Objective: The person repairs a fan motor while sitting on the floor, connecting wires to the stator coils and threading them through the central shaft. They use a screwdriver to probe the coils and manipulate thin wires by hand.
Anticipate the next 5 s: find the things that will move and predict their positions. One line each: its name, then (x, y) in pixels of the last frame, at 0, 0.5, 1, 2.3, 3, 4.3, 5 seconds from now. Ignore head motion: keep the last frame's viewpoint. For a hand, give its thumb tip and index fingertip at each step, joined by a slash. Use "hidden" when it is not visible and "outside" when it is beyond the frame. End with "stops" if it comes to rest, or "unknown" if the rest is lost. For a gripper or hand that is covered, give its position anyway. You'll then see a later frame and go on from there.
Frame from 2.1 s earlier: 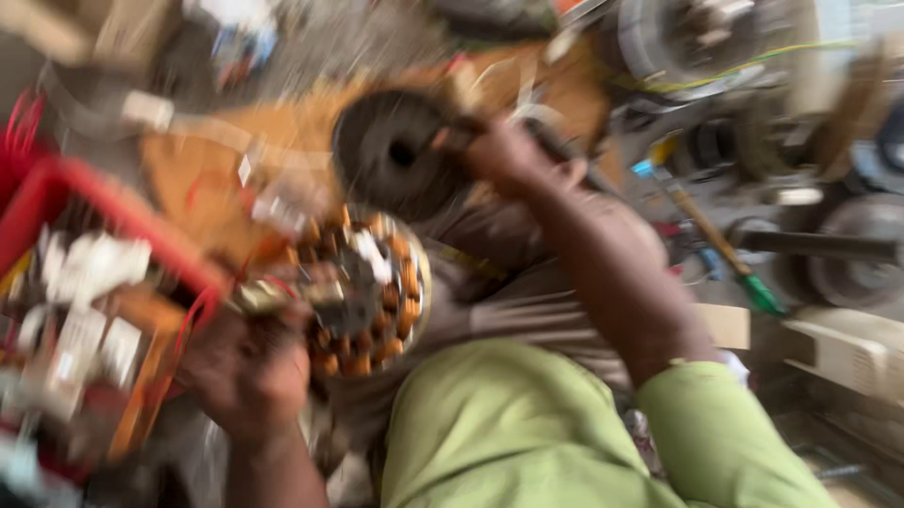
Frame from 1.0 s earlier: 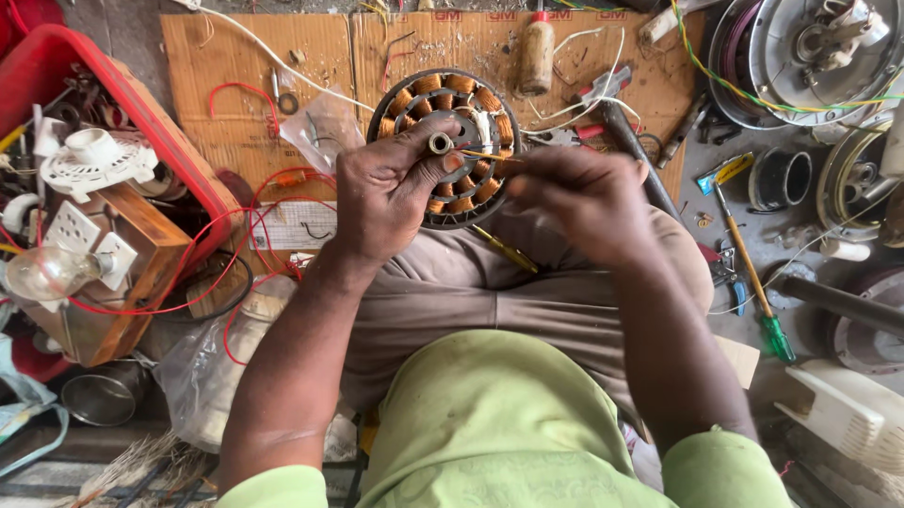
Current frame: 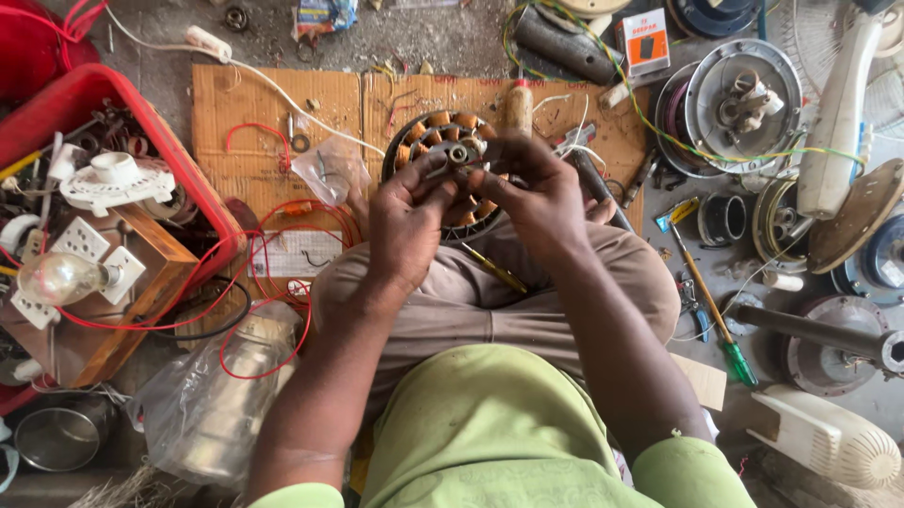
copper-wound fan stator with shaft: (446, 169) (442, 170) (444, 173) (441, 170) (438, 172) (434, 178) (449, 189)
left hand: (450, 180)/(453, 152) (455, 179)/(451, 143) (448, 176)/(444, 142) (443, 181)/(441, 154) (443, 180)/(443, 154) (431, 181)/(432, 150) (447, 179)/(455, 155)
right hand: (481, 182)/(488, 154) (476, 191)/(476, 177) (473, 170)/(473, 158) (466, 188)/(464, 178) (460, 173)/(458, 165) (442, 177)/(447, 159) (456, 178)/(454, 166)

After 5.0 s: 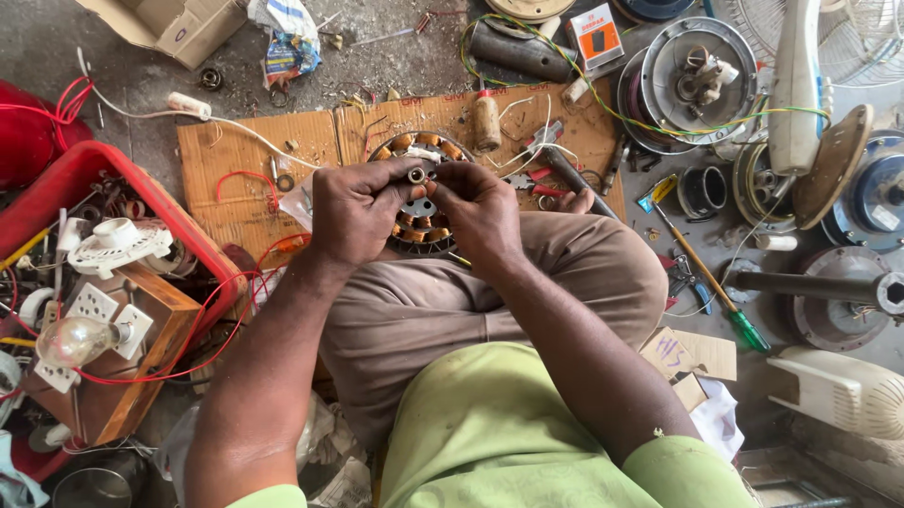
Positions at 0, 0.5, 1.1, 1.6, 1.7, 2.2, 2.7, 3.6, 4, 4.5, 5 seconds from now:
copper-wound fan stator with shaft: (420, 189) (414, 187) (412, 184) (413, 180) (413, 179) (390, 130) (358, 88) (409, 79) (445, 81) (439, 102) (423, 125)
small yellow screwdriver: (462, 260) (462, 260) (462, 260) (462, 260) (462, 260) (462, 260) (462, 260) (462, 260) (462, 260) (484, 243) (527, 172)
left hand: (416, 180)/(418, 156) (410, 179)/(412, 156) (407, 176)/(407, 156) (407, 173)/(407, 153) (404, 172)/(404, 152) (397, 139)/(396, 120) (356, 114)/(357, 83) (410, 101)/(411, 65) (443, 109)/(439, 74) (443, 115)/(427, 93) (443, 139)/(423, 103)
right hand: (425, 178)/(423, 168) (421, 176)/(417, 158) (423, 173)/(415, 156) (423, 194)/(423, 172) (423, 194)/(423, 171) (414, 180)/(417, 150) (415, 134)/(406, 119) (466, 139)/(438, 125) (512, 185)/(499, 179) (502, 250)/(501, 240) (544, 186)/(537, 166)

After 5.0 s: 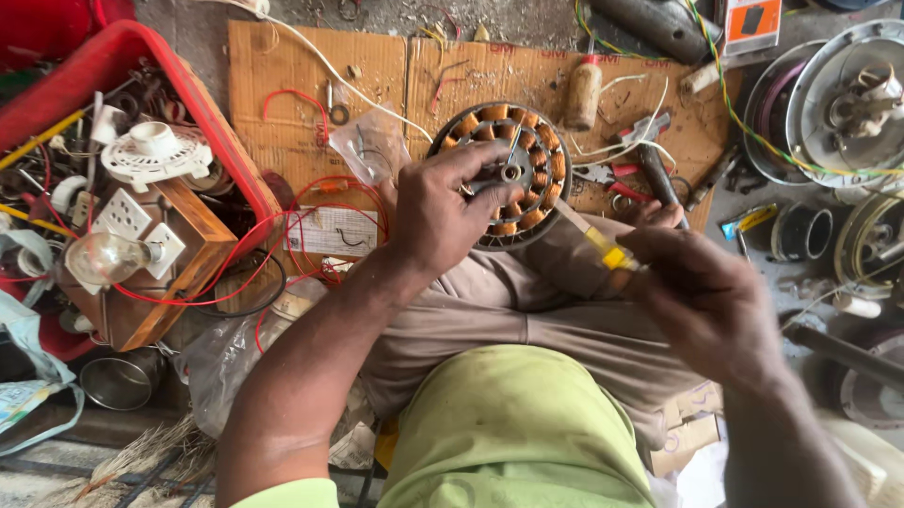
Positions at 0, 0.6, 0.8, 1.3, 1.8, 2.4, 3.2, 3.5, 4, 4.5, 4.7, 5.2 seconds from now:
copper-wound fan stator with shaft: (501, 169) (478, 189) (474, 192) (471, 193) (470, 201) (482, 214) (486, 218) (490, 224) (504, 230) (511, 228) (519, 236) (515, 237)
small yellow screwdriver: (605, 246) (519, 254) (501, 254) (477, 262) (487, 275) (510, 296) (628, 300) (633, 307) (657, 317) (619, 309) (573, 289) (586, 276)
left hand: (520, 190)/(509, 145) (489, 206)/(476, 181) (487, 205)/(475, 190) (483, 205)/(471, 196) (468, 213)/(466, 196) (471, 214)/(467, 199) (481, 228)/(439, 194) (460, 214)/(447, 194) (514, 232)/(500, 220) (509, 240)/(527, 222) (517, 240)/(525, 232) (465, 194)/(478, 201)
right hand: (623, 281)/(622, 253) (539, 267)/(539, 239) (522, 264)/(522, 261) (490, 272)/(496, 267) (499, 300)/(500, 282) (514, 319)/(518, 299) (642, 304)/(626, 307) (650, 312)/(634, 307) (673, 333)/(661, 323) (636, 328)/(624, 296) (593, 313)/(581, 281) (581, 294)/(582, 261)

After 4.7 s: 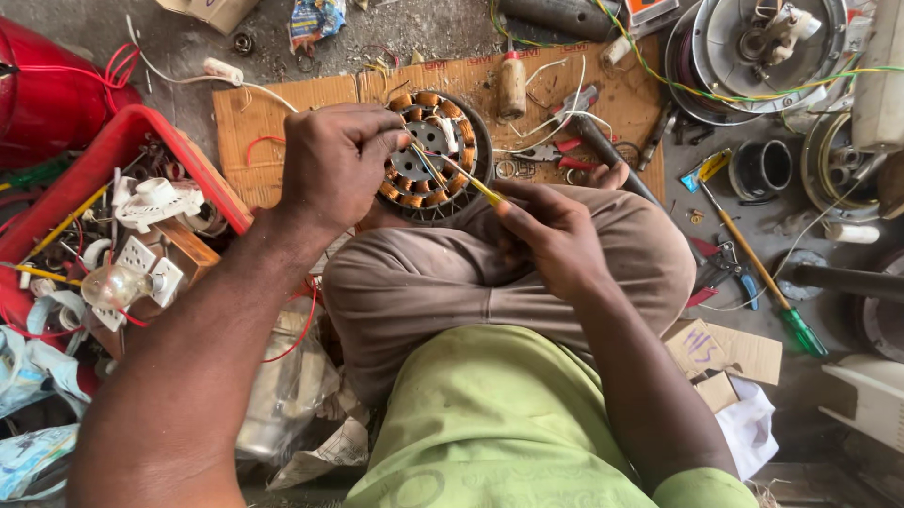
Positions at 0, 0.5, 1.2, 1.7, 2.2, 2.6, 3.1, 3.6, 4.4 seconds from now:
copper-wound fan stator with shaft: (422, 150) (418, 151) (388, 153) stops
small yellow screwdriver: (484, 190) (496, 178) (431, 125) (481, 92) (424, 130) (437, 126) (457, 127) (452, 148) (438, 143)
left hand: (398, 132)/(400, 120) (317, 76)/(335, 84) (395, 147)/(401, 130) (392, 127)/(391, 111) (367, 137)/(358, 108) (352, 125)/(351, 118) (369, 120)/(365, 120) stops
right hand: (506, 208)/(496, 187) (492, 193)/(494, 169) (418, 145)/(433, 135) (427, 101)/(432, 108) (371, 124)/(371, 112) (379, 113)/(381, 100) (401, 117)/(402, 105) (396, 148)/(398, 140) (395, 147)/(396, 143)

